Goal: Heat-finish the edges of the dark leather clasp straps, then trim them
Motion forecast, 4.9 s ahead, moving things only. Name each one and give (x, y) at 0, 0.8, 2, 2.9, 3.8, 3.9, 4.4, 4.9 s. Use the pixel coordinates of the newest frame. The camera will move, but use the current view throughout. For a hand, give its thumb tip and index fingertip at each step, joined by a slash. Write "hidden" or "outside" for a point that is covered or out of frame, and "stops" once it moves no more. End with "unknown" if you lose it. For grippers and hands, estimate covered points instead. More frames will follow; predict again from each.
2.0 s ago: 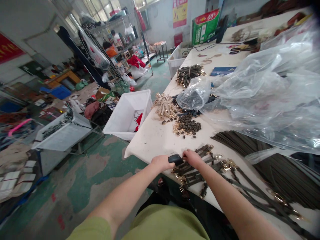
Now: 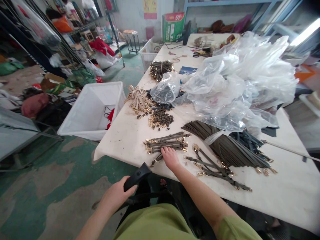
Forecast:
black handheld heat tool: (137, 177) (136, 175) (136, 176) (134, 178) (147, 174) (148, 172) (164, 161) (159, 162)
dark leather clasp strap: (158, 158) (166, 155) (165, 157) (161, 154) (165, 157) (167, 156) (173, 156) (172, 155)
left hand: (134, 186)/(132, 180) (133, 185)/(131, 178) (134, 187)/(131, 181) (132, 188)/(129, 182) (146, 182)/(141, 174) (149, 179)/(143, 173) (164, 166)/(159, 161) (164, 166)/(158, 162)
right hand: (165, 154)/(162, 150) (173, 147)/(168, 144) (169, 153)/(166, 150) (162, 158)/(159, 157) (161, 160)/(160, 158) (165, 158)/(164, 158) (167, 156)/(166, 157) (167, 156)/(167, 157)

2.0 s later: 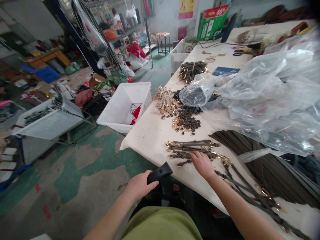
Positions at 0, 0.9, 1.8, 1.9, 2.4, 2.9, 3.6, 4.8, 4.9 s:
black handheld heat tool: (159, 173) (157, 174) (170, 174) (171, 172) (188, 165) (183, 165) (169, 172) (157, 170) (157, 169)
dark leather clasp strap: (189, 161) (184, 157) (188, 162) (191, 162) (198, 163) (196, 161) (190, 162) (187, 159) (187, 158)
left hand: (157, 183)/(153, 176) (154, 184)/(151, 177) (169, 182)/(163, 172) (172, 180)/(165, 173) (189, 171)/(182, 164) (188, 172)/(181, 165) (168, 179)/(162, 174) (154, 178)/(152, 172) (154, 178)/(152, 171)
right hand: (193, 158)/(190, 155) (184, 162)/(181, 160) (183, 164)/(182, 162) (187, 163)/(186, 162) (190, 162)/(189, 162) (191, 162)/(190, 163) (190, 161)/(189, 162) (189, 161)/(187, 156) (190, 160)/(187, 153)

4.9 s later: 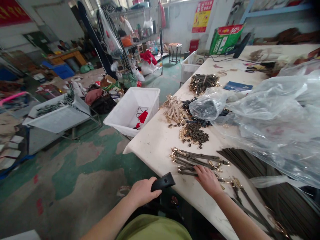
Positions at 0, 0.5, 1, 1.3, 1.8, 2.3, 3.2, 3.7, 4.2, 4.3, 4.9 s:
black handheld heat tool: (162, 183) (161, 182) (162, 181) (163, 180) (162, 177) (163, 177) (160, 173) (163, 176) (162, 184) (163, 185) (158, 181)
left hand: (159, 192)/(157, 184) (158, 191)/(156, 182) (159, 191)/(158, 183) (159, 190)/(158, 181) (159, 185)/(157, 179) (159, 186)/(157, 178) (156, 181)/(154, 176) (159, 184)/(157, 178) (159, 194)/(157, 185) (159, 195)/(157, 186) (154, 192)/(153, 183)
right hand: (197, 175)/(194, 168) (195, 169)/(193, 167) (195, 163)/(196, 159) (195, 163)/(195, 162) (200, 165)/(200, 161) (193, 155)/(192, 155) (183, 150)/(184, 150) (193, 162)/(192, 162) (193, 174)/(191, 166) (193, 175)/(191, 165) (193, 163)/(190, 159)

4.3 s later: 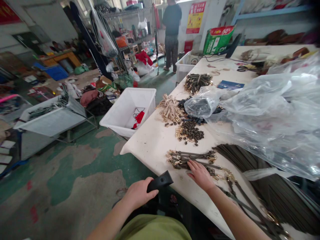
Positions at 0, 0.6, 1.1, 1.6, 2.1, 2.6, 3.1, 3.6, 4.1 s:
black handheld heat tool: (159, 182) (155, 179) (155, 174) (169, 181) (187, 192) (195, 199) (195, 206) (192, 208) (168, 199)
bunch of dark leather clasp straps: (191, 161) (191, 158) (183, 153) stops
small bunch of dark leather clasp straps: (245, 207) (245, 207) (245, 207) (245, 207) (245, 207) (251, 212) (257, 216) (251, 211) (218, 196)
left hand: (156, 192)/(155, 183) (151, 189)/(150, 181) (151, 183)/(150, 175) (164, 192)/(163, 182) (184, 204)/(180, 188) (193, 212)/(186, 194) (193, 220)/(187, 201) (189, 224)/(184, 205) (166, 215)/(163, 198)
right hand: (190, 172)/(188, 162) (189, 160)/(187, 156) (176, 151)/(175, 148) (199, 184)/(195, 177) (252, 220)/(244, 210) (253, 208)/(253, 207) (271, 233)/(267, 227) (265, 226)/(260, 209) (217, 202)/(212, 193)

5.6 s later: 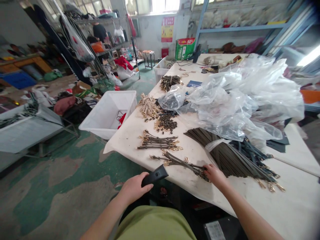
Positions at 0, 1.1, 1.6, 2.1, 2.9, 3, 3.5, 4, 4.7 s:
black handheld heat tool: (154, 177) (154, 180) (156, 180) (154, 181) (178, 168) (180, 167) (182, 171) (171, 177) (182, 176)
dark leather clasp strap: hidden hidden (185, 165) (185, 167) (199, 173) (198, 172) (198, 172) (198, 176) (200, 181)
left hand: (151, 186)/(149, 176) (151, 190)/(149, 182) (154, 189)/(150, 182) (152, 190)/(148, 184) (179, 176)/(172, 171) (181, 175)/(174, 170) (183, 178)/(176, 171) (170, 183)/(163, 176) (183, 182)/(174, 175)
right hand: (205, 170)/(203, 167) (194, 166)/(192, 164) (182, 163)/(178, 161) (177, 167)/(176, 167) (185, 171)/(184, 170) (186, 170)/(184, 170) (186, 170)/(185, 170) (186, 173)/(186, 173) (188, 177)/(185, 176)

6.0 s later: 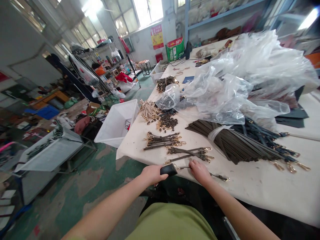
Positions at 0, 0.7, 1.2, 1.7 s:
black handheld heat tool: (168, 171) (172, 168) (163, 166) (154, 168)
small bunch of dark leather clasp straps: (190, 153) (190, 153) (190, 153) (190, 162)
dark leather clasp strap: (202, 171) (200, 173) (198, 166) hidden
left hand: (169, 176)/(164, 171) (176, 173)/(170, 168) (162, 171)/(158, 168) (152, 175)/(150, 172)
right hand: (192, 168)/(190, 168) (190, 171)/(186, 169) (187, 164)/(183, 158) (186, 163)/(182, 160)

